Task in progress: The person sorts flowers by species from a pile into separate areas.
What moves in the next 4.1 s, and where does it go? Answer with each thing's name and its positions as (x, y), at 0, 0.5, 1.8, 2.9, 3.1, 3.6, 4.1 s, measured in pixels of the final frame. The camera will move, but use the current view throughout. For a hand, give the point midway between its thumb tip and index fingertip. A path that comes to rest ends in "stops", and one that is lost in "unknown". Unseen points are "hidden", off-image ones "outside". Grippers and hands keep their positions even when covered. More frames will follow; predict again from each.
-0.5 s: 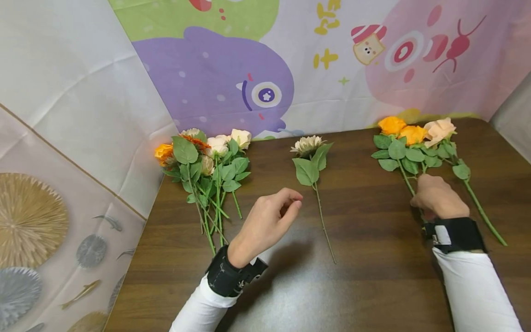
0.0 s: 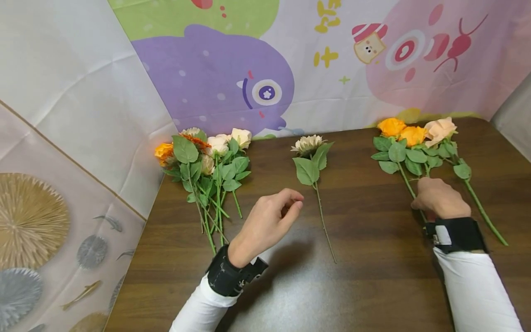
orange sunflower: (187, 155) (187, 155) (187, 155) (186, 157) (187, 155) (187, 146) (195, 130)
left hand: (296, 200) (295, 200) (219, 198) (197, 200) (197, 198) (195, 192) (209, 179)
right hand: (409, 204) (413, 200) (358, 180) (357, 182) (356, 182) (355, 184) (351, 185)

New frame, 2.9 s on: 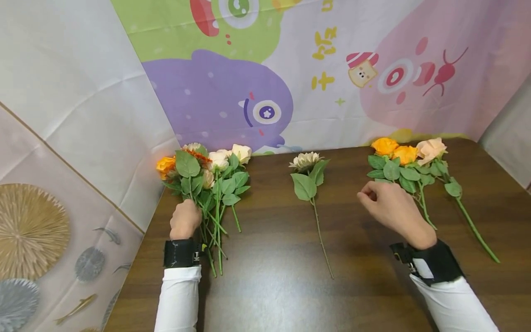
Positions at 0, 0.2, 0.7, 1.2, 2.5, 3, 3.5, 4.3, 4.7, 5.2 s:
orange sunflower: (188, 169) (190, 167) (190, 158) (200, 144) (300, 170) (311, 172) (323, 166) (341, 177) (338, 183) (331, 186)
left hand: (197, 212) (196, 210) (195, 204) (210, 191) (297, 216) (301, 216) (296, 210) stops
right hand: (352, 196) (352, 196) (351, 198) (347, 198) (293, 231) (296, 227) (310, 221) (332, 216) (330, 221) (325, 226)

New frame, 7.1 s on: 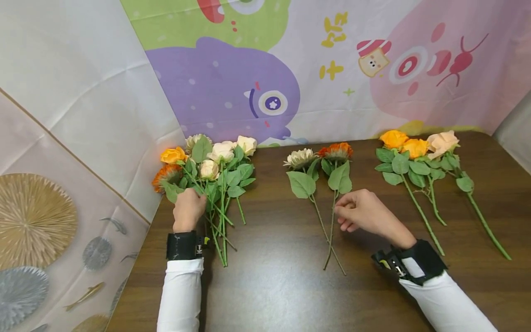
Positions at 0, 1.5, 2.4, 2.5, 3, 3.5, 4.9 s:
orange rose: (189, 173) (197, 159) (233, 130) (245, 131) (292, 144) (318, 155) (414, 145)
left hand: (203, 199) (209, 190) (240, 179) (249, 181) (290, 201) (311, 217) (312, 218)
right hand: (329, 209) (328, 212) (325, 211) (324, 211) (313, 206) (311, 205) (401, 182)

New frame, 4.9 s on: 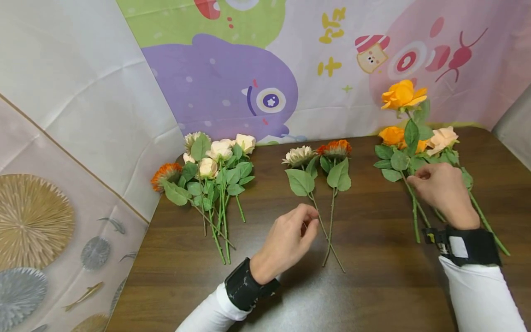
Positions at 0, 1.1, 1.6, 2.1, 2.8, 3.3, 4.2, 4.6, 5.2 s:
orange rose: (412, 142) (413, 163) stops
cream sunflower: (199, 150) (199, 150) (199, 150) (199, 150) (199, 150) (199, 149) (206, 130) (231, 119) (313, 135)
left hand: (311, 216) (313, 218) (306, 213) (244, 183) (200, 204) (201, 201) (210, 186) (237, 180) (296, 207)
right hand: (400, 179) (417, 202) (417, 197) (401, 182) (387, 182) (383, 184) (378, 185) (360, 188) (323, 203)

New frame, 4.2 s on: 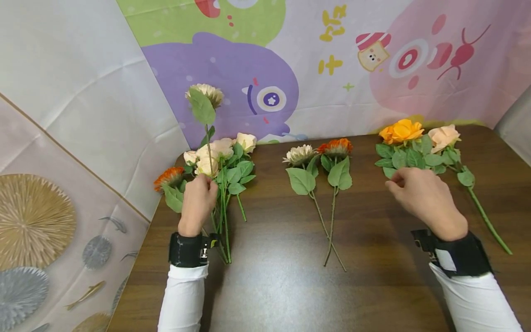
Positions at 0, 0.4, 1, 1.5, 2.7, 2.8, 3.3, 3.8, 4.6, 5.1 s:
cream sunflower: (207, 129) (231, 118) (314, 134) (326, 146) (308, 163) stops
left hand: (211, 185) (237, 179) (297, 206) (313, 220) (309, 218) (309, 218) (310, 220) (300, 212) (223, 200) (222, 202)
right hand: (379, 184) (361, 187) (324, 202) (314, 207) (313, 203) (313, 204) (314, 209) (320, 210) (323, 207) (324, 208)

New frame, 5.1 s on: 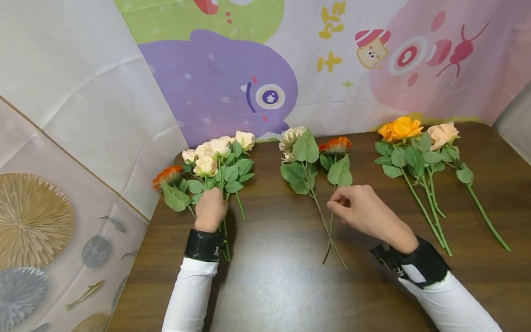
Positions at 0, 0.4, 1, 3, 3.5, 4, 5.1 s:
pale peach rose: (222, 169) (218, 164) (252, 152) hidden hidden (451, 159) (451, 159)
left hand: (221, 201) (219, 197) (251, 187) (294, 202) (292, 201) (243, 195) (219, 200)
right hand: (324, 206) (323, 206) (312, 213) unknown

